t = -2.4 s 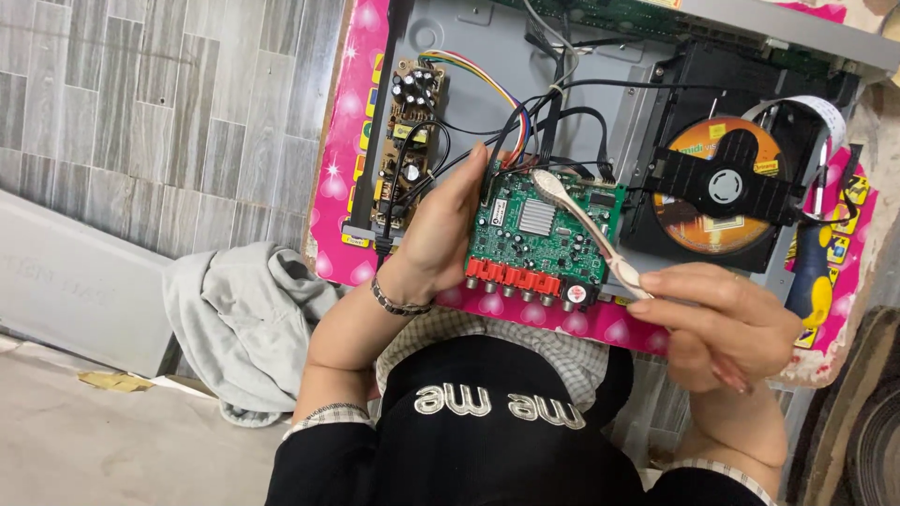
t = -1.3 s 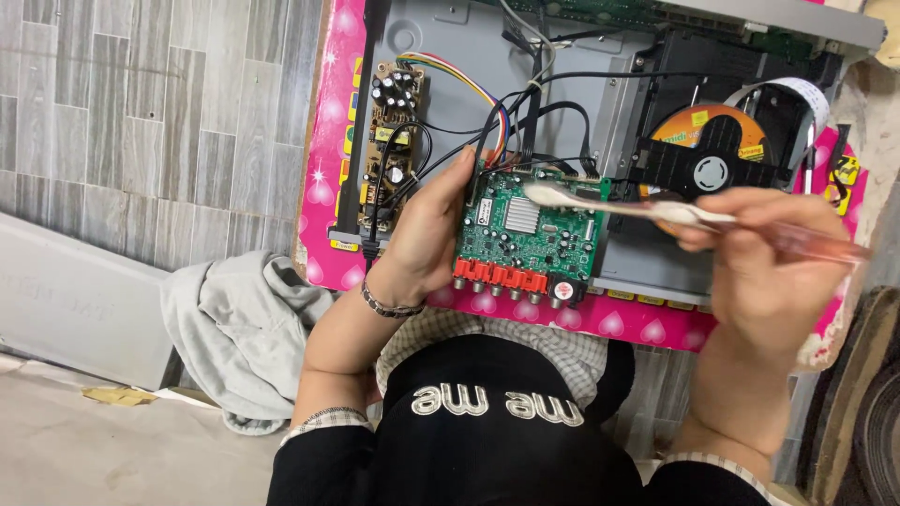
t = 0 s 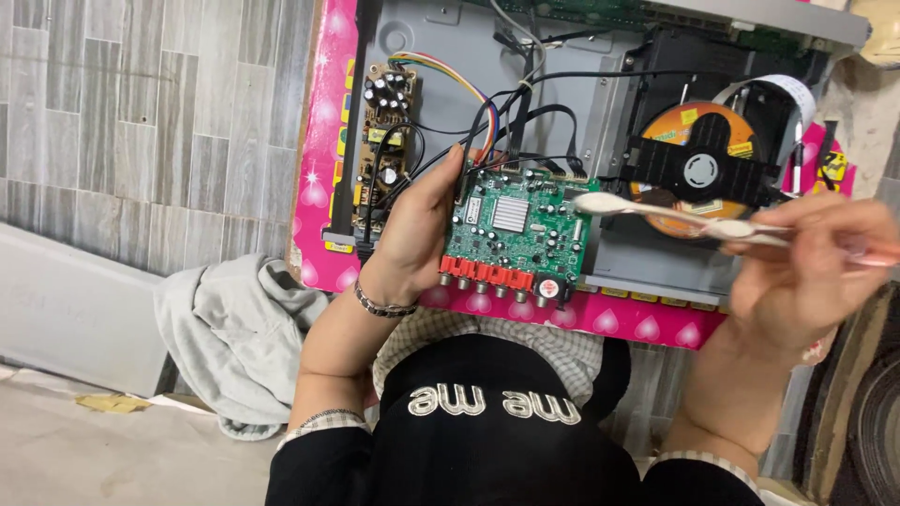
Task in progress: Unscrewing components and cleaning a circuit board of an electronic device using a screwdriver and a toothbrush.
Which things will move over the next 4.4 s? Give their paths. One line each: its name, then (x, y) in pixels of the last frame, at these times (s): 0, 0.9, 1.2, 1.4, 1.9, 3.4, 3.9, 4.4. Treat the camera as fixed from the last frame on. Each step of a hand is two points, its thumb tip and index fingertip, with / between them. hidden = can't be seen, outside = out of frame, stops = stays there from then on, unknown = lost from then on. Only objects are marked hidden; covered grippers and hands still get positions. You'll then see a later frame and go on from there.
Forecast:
white and pink toothbrush: (731, 229) (748, 249) (741, 256) (722, 247) (748, 265) (714, 337) (715, 335) (721, 344)
right hand: (807, 232)/(811, 227) (818, 254)/(827, 248) (818, 257)/(822, 258) (778, 243)/(795, 250) (832, 266)/(841, 264) (804, 347)/(769, 341) (807, 346)/(769, 335) (812, 354)/(770, 340)

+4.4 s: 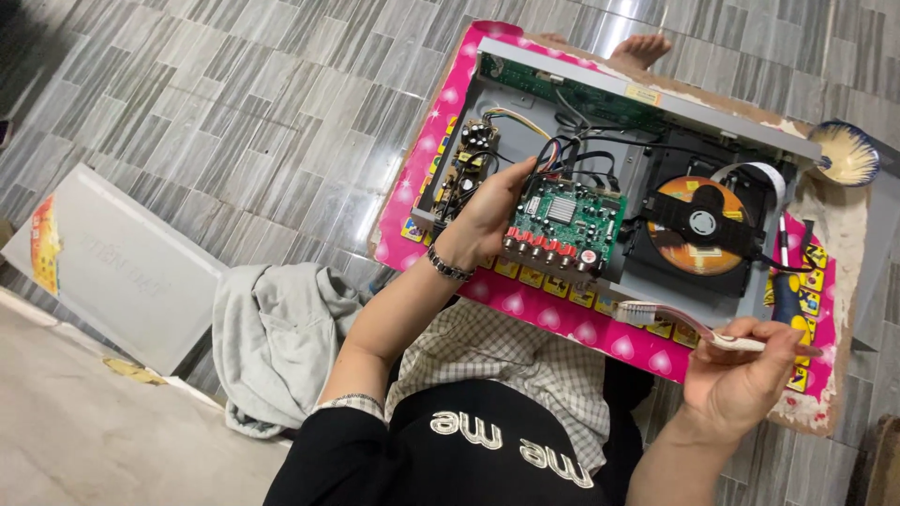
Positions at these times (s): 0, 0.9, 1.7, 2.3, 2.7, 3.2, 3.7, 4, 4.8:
white and pink toothbrush: (721, 340) (713, 330) (718, 268) (691, 234) (720, 228) (650, 231) (686, 214) (673, 220) (684, 223)
right hand: (796, 340)/(762, 338) (783, 327)/(750, 327) (781, 276)/(768, 266) (744, 233)/(740, 226) (767, 223)/(765, 225) (709, 217)/(707, 214) (726, 203)/(732, 204) (714, 211)/(719, 209) (734, 224)/(735, 218)

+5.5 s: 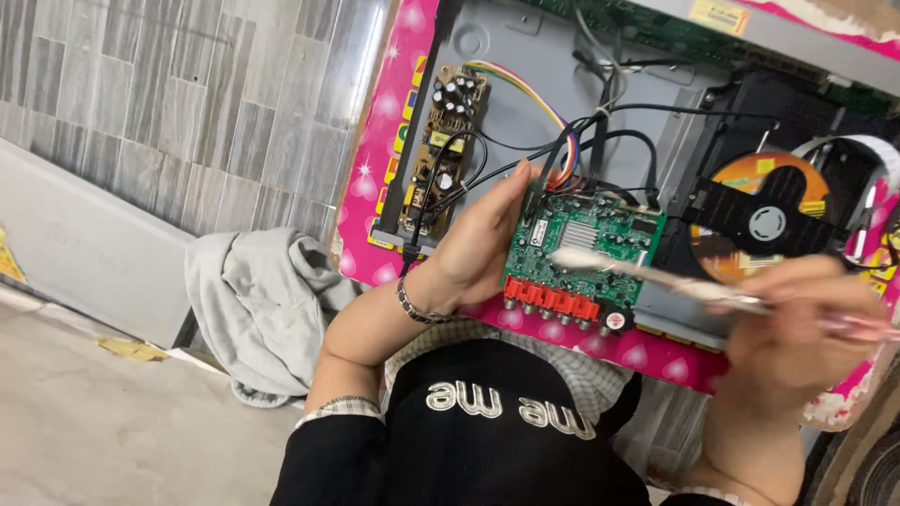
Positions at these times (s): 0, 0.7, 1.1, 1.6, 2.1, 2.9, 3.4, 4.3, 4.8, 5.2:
white and pink toothbrush: (707, 291) (706, 252) (734, 242) (709, 221) (690, 220) (783, 272) (822, 291) (798, 301) (789, 291) (767, 285)
left hand: (521, 167)/(571, 184) (512, 160)/(573, 187) (499, 151)/(581, 178) (505, 151)/(575, 182) (504, 150)/(579, 180) (506, 155)/(577, 180) (514, 162)/(581, 185) (523, 167)/(578, 183) (524, 175)/(574, 182) (525, 176)/(574, 187)
right hand: (774, 303)/(784, 302) (774, 251)/(775, 248) (814, 235)/(806, 232) (791, 214)/(785, 207) (763, 233)/(771, 215) outside/(856, 265) outside outside/(893, 325) outside/(889, 310) outside/(872, 305)

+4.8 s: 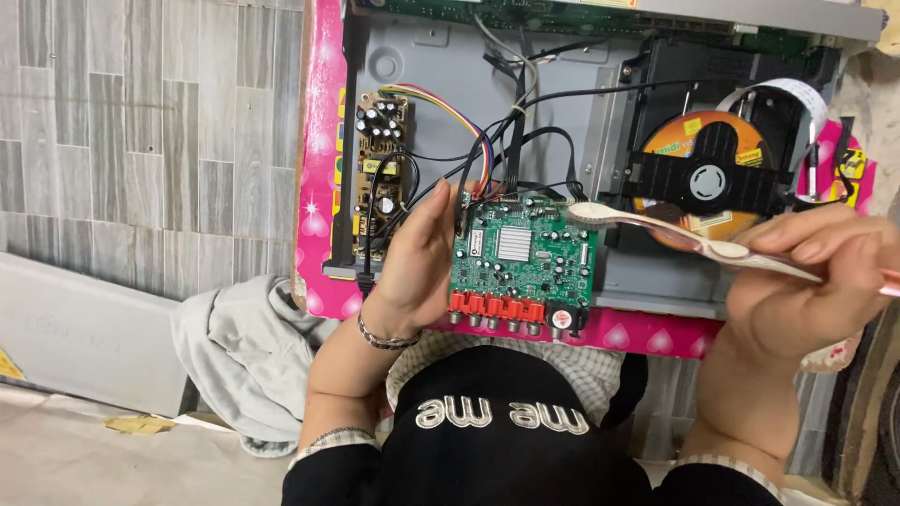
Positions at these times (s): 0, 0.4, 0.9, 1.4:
white and pink toothbrush: (728, 250) (706, 249) (747, 270) (735, 281)
right hand: (873, 241)/(825, 253) (869, 256)/(808, 250) (890, 260)/(841, 275) (887, 286)/(830, 288)

